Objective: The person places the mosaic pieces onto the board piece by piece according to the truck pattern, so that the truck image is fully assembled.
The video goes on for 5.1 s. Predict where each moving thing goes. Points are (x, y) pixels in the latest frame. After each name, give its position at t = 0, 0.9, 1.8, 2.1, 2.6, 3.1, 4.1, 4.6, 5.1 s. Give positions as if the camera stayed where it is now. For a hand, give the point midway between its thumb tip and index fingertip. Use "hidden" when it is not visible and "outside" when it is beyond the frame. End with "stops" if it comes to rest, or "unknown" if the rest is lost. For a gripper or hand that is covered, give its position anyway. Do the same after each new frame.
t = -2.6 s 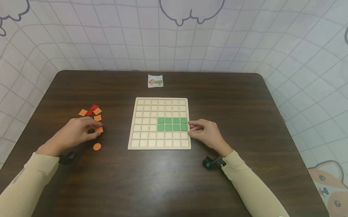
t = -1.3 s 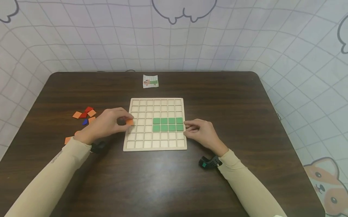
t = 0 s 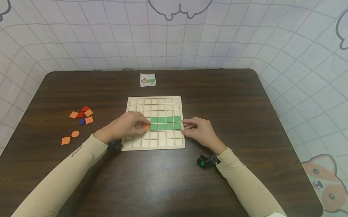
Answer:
orange square tile: (89, 120) (89, 120) (89, 120) (89, 120) (89, 120) (89, 121) (108, 119) (123, 117) (135, 116)
left hand: (149, 127) (139, 123) (99, 118) (95, 118) (94, 119) (94, 120) (112, 119) (126, 117) (138, 117)

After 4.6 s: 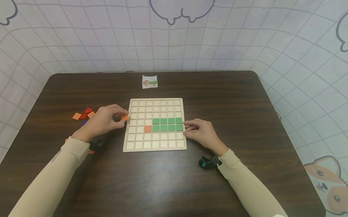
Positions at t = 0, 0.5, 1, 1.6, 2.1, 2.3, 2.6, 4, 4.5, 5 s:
orange square tile: (125, 118) (137, 117) (146, 120) stops
orange square tile: (91, 115) (91, 115) (91, 115) (91, 115) (91, 115) (91, 115) (91, 115) (92, 115) (93, 114) (102, 112)
left hand: (128, 118) (140, 118) (148, 120) (150, 121) (150, 120) (145, 119) (130, 115) (96, 115) (98, 114) (106, 113)

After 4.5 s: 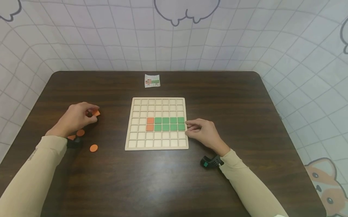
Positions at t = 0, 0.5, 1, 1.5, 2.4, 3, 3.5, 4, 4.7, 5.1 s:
orange square tile: (96, 113) (105, 111) (116, 109) (134, 110) (151, 113) stops
left hand: (101, 113) (109, 111) (119, 109) (137, 110) (153, 113) (153, 113) (141, 111) (121, 108) (100, 104) (93, 107)

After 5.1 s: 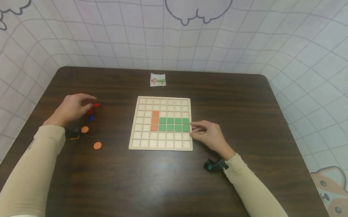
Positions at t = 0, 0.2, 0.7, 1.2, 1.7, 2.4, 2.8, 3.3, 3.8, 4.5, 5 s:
red quarter-circle tile: (96, 105) (96, 105) (98, 105) (98, 105) (99, 104) (97, 104) (95, 104) (107, 107) (121, 105) (139, 107) (145, 109)
left hand: (98, 103) (99, 105) (101, 107) (102, 106) (103, 105) (103, 106) (101, 107) (109, 108) (123, 106) (139, 107) (146, 109)

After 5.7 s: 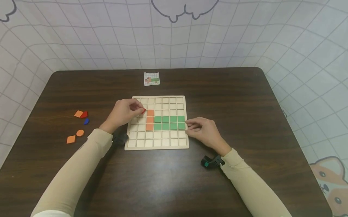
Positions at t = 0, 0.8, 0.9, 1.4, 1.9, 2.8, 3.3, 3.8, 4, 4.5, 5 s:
left hand: (144, 110) (143, 111) (143, 111) (144, 112) (144, 111) (119, 107) (94, 108) (87, 113) stops

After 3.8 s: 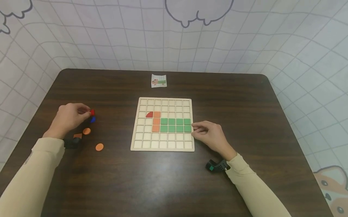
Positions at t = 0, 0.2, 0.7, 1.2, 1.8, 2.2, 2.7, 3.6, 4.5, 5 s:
red square tile: (92, 112) (92, 112) (92, 112) (93, 113) (95, 112) (95, 111) (95, 111) (101, 111) (115, 111) (127, 115)
left hand: (94, 112) (94, 113) (94, 113) (95, 113) (99, 113) (100, 113) (101, 112) (105, 111) (117, 111) (128, 114)

